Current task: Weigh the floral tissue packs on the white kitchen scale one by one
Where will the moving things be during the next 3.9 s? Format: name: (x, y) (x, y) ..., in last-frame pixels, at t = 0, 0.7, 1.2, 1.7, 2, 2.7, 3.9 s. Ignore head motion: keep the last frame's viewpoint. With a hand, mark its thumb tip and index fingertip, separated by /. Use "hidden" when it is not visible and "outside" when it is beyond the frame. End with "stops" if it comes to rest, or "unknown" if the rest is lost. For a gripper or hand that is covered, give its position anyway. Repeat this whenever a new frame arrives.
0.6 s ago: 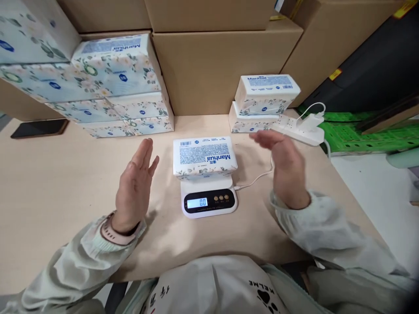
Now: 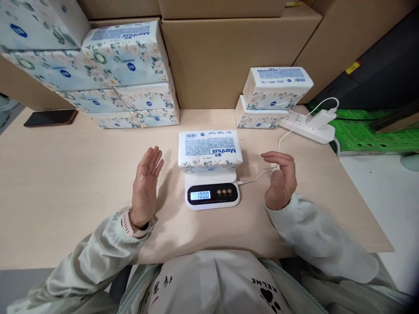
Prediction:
floral tissue pack: (209, 151) (209, 151) (209, 151) (209, 151) (208, 151) (299, 55) (300, 55)
left hand: (141, 171)/(153, 149) (135, 175)/(155, 148) (139, 174)/(162, 149) (143, 174)/(166, 151) (163, 166)/(188, 146) unknown
right hand: (274, 172)/(262, 161) (278, 173)/(257, 165) (267, 173)/(252, 154) (265, 173)/(250, 154) (247, 174)/(243, 146) (325, 55)/(339, 45) (179, 37)/(168, 41)

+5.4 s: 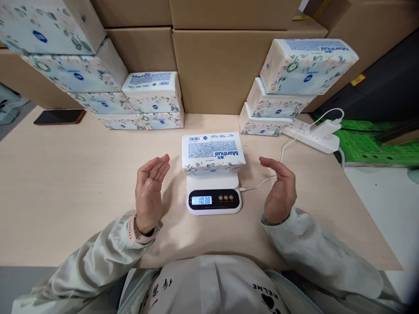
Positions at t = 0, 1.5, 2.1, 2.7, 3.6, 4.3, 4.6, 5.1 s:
floral tissue pack: (213, 154) (213, 154) (213, 154) outside (348, 20) stops
floral tissue pack: (153, 92) (153, 92) (153, 92) (153, 92) (153, 92) (153, 93) (169, 106) (214, 158)
left hand: (151, 176)/(158, 161) (153, 175)/(166, 163) (159, 175)/(176, 158) outside (113, 102)/(112, 100) (128, 96)/(131, 102) (133, 121)/(136, 120) (172, 180)/(174, 167)
right hand: (275, 182)/(268, 160) (271, 181)/(257, 161) (261, 174)/(248, 154) outside (344, 46)/(312, 22) unknown

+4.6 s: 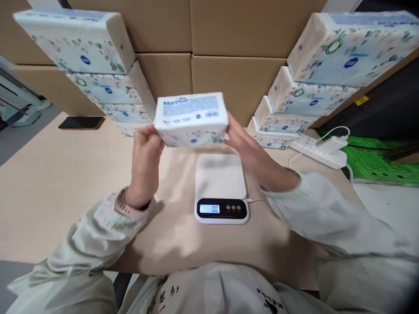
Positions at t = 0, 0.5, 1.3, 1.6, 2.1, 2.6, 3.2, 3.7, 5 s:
floral tissue pack: (191, 120) (225, 168) (225, 168) (225, 168) (225, 168) (225, 168) (280, 151) stops
floral tissue pack: (181, 127) (181, 127) (181, 127) (181, 127) (181, 127) (181, 127) (181, 127) (177, 124) (224, 169)
left hand: (158, 132)/(158, 130) (185, 187)/(187, 175) (162, 183)/(167, 172) (161, 183)/(168, 174) (163, 184)/(172, 174) (176, 185)/(185, 168) (269, 148)/(262, 148) (186, 111)/(181, 111) (191, 164)/(208, 155)
right hand: (227, 130)/(215, 106) (261, 198)/(271, 166) (287, 198)/(299, 171) (286, 198)/(295, 170) (280, 201)/(290, 172) (261, 192)/(253, 171) (296, 160)/(302, 152) (307, 166)/(308, 155) unknown

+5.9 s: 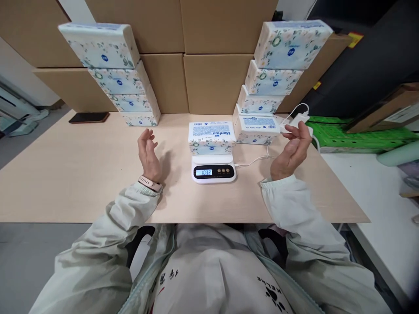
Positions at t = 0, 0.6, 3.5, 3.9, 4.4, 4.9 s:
floral tissue pack: (100, 46) (100, 46) (141, 43) (213, 128) (213, 136) (213, 136)
left hand: (150, 138)/(150, 130) (155, 140)/(161, 135) unknown
right hand: (294, 140)/(298, 119) (287, 144)/(280, 128) (180, 35)/(167, 30) (243, 146)/(238, 127) (261, 147)/(255, 136) (259, 149)/(249, 145)

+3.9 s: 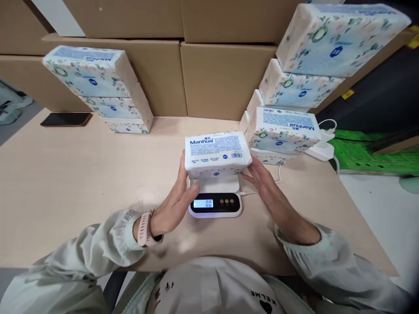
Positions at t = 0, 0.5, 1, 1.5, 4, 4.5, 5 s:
floral tissue pack: (217, 155) (310, 110) stops
floral tissue pack: (90, 72) (90, 72) (90, 72) (90, 72) (90, 72) (159, 118) (212, 153)
left hand: (199, 183)/(194, 153) (162, 179)/(163, 158) (157, 173)/(164, 163) (156, 171)/(165, 164) unknown
right hand: (257, 189)/(250, 157) (278, 186)/(270, 168) (275, 188)/(262, 179) (274, 190)/(258, 181) (231, 133)/(202, 119) unknown

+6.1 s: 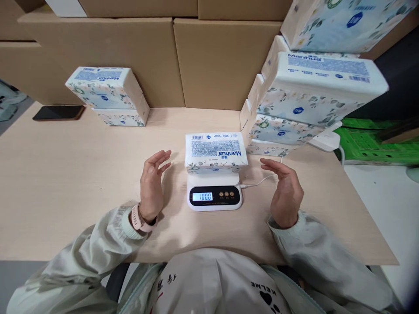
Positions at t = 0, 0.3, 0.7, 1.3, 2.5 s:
floral tissue pack: (216, 154) (216, 154) (216, 154) (216, 154) (412, 20)
left hand: (151, 165)/(164, 153) (152, 165)/(165, 154) (152, 165)/(165, 154) (154, 165)/(169, 156) (327, 11)/(282, 93)
right hand: (283, 177)/(266, 162) (283, 177)/(266, 162) (282, 177)/(263, 164) (274, 177)/(257, 164) outside

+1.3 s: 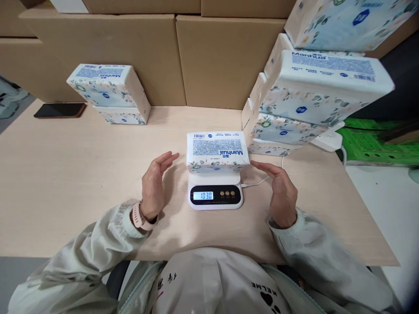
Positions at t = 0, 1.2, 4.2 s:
floral tissue pack: (217, 152) outside (373, 34)
left hand: (155, 163)/(171, 154) (336, 6)/(286, 92) (158, 173)/(151, 142)
right hand: (275, 177)/(259, 164) outside unknown

